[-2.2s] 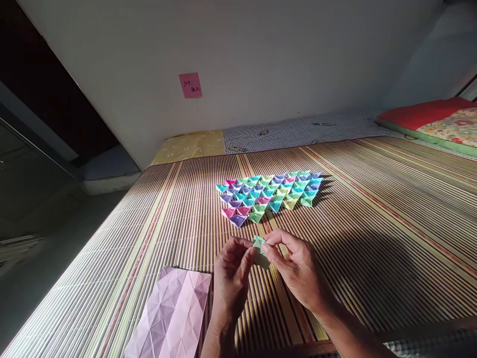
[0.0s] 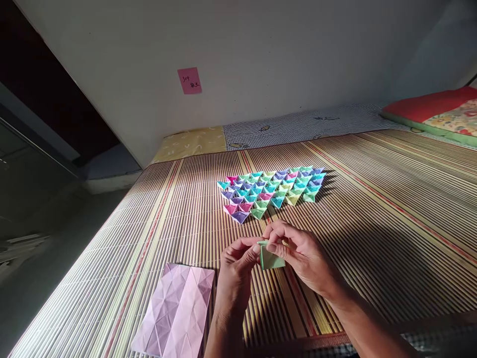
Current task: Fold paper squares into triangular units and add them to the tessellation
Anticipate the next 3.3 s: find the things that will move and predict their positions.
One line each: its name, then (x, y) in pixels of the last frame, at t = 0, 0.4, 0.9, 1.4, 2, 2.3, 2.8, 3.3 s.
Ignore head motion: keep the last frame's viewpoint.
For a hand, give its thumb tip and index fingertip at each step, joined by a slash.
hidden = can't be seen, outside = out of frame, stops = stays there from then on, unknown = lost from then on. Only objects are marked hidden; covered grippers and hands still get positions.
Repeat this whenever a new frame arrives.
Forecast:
light green folded paper: (271, 256) (267, 255) (267, 256) (266, 254) (278, 252) (265, 233) stops
left hand: (261, 244)/(262, 244) (258, 243)/(261, 246) (258, 241)/(262, 250) (259, 242)/(260, 249) (273, 249)/(269, 259) (261, 241)/(260, 251) (274, 245)/(271, 257) (272, 242)/(277, 250)
right hand: (265, 242)/(271, 250) (262, 245)/(266, 250) (264, 244)/(266, 251) (264, 239)/(267, 247) (267, 233)/(273, 248) (266, 237)/(267, 240) (267, 236)/(267, 243) (270, 231)/(274, 247)

